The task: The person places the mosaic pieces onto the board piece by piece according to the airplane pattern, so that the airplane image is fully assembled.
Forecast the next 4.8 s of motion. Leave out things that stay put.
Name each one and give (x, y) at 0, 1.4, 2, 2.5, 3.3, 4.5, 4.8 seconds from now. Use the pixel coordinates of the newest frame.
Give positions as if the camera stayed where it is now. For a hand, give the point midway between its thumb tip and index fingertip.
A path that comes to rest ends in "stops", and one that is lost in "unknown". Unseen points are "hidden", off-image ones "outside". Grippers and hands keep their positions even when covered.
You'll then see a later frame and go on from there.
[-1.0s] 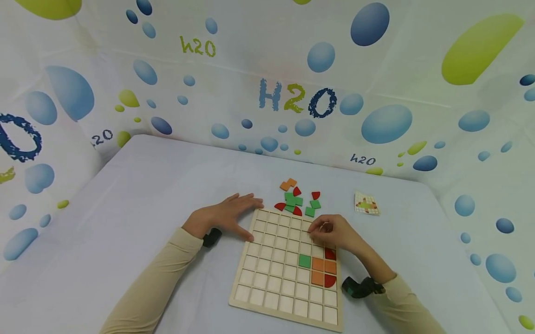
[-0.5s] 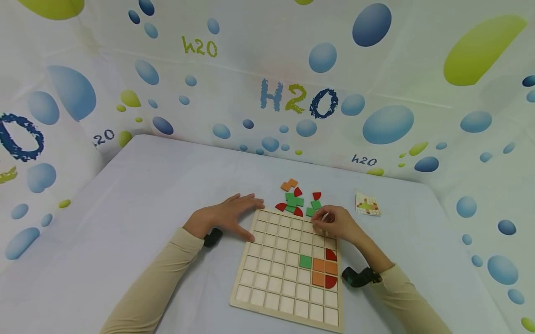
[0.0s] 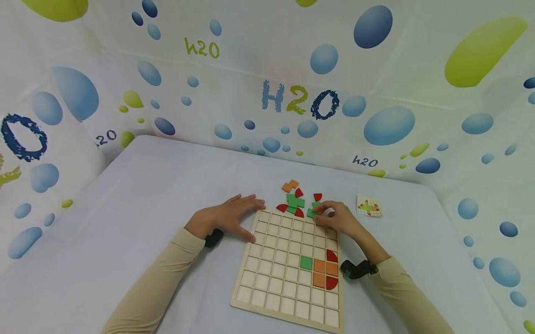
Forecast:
green square tile: (311, 213) (314, 214) (316, 216) (317, 223) (314, 238) (307, 269) (307, 275)
right hand: (308, 215) (310, 214) (314, 214) (314, 220) (311, 234) (305, 264) (305, 271)

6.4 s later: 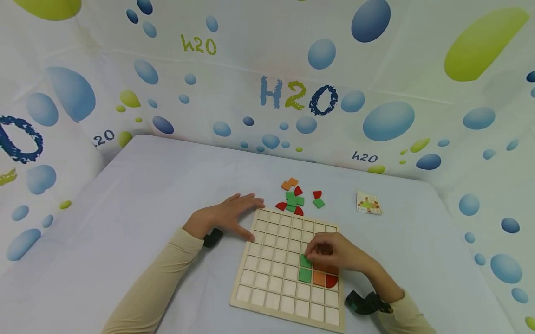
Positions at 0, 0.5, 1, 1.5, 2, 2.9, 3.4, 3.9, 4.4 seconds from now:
green square tile: (318, 203) (318, 203) (318, 203) (318, 203) (317, 203) (322, 210) (322, 210) (321, 213) (315, 218)
right hand: (301, 256) (305, 236) (310, 224) (313, 217) (314, 209) (314, 212) (316, 211) (315, 214) (309, 219)

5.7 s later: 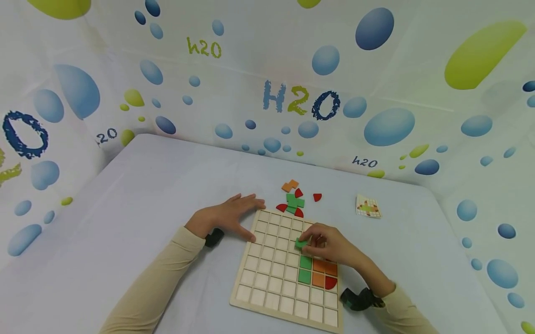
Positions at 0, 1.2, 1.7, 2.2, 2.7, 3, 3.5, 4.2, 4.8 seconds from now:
green square tile: (301, 244) (292, 261) stops
green square tile: (293, 202) (293, 202) (293, 202) (293, 202) (293, 202) (293, 202) (293, 202) (293, 207) (296, 213)
right hand: (295, 246) (285, 263) (285, 253) (288, 241) (291, 227) (294, 219) (293, 211) (287, 213) (289, 215)

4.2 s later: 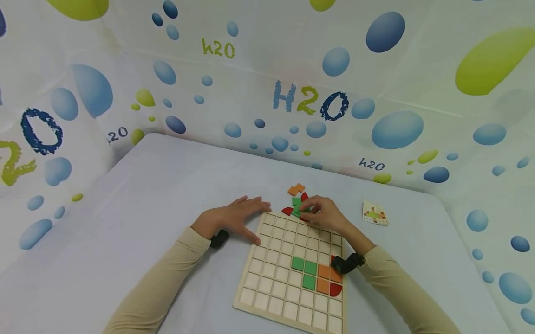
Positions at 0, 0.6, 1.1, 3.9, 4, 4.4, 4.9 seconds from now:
green square tile: (300, 208) (304, 214) (304, 222) (299, 266) stops
right hand: (295, 214) (296, 216) (297, 223) (290, 271) (290, 272) (290, 273) (287, 269)

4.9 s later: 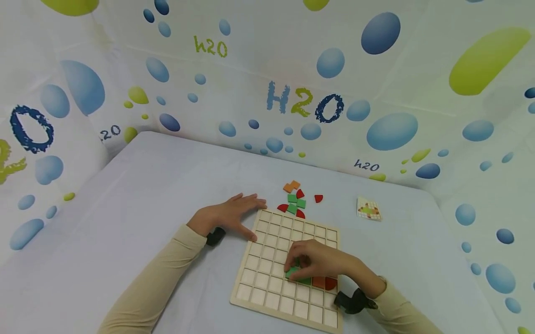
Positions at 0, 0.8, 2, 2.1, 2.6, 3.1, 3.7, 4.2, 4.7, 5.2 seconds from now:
orange square tile: (295, 185) (295, 185) (295, 185) (295, 185) (295, 185) (295, 185) (295, 185) (297, 188) (301, 193) (306, 195)
red quarter-circle tile: (300, 194) (300, 194) (300, 194) (300, 194) (300, 194) hidden hidden hidden (305, 199) (310, 203)
right hand: (281, 275) (283, 254) (286, 222) (286, 219) (289, 205) (289, 194) (288, 189) (290, 190) (292, 192) (298, 194)

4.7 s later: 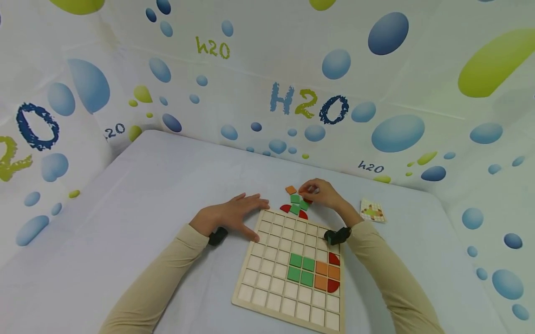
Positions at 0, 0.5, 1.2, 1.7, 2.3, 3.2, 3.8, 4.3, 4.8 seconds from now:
orange square tile: (304, 194) (309, 197) (313, 201) (314, 210) (313, 221) (305, 234) (301, 244) (298, 248) (299, 248)
right hand: (295, 193) (301, 195) (307, 200) (309, 211) (307, 221) (298, 234) (293, 245) (290, 248) (293, 243)

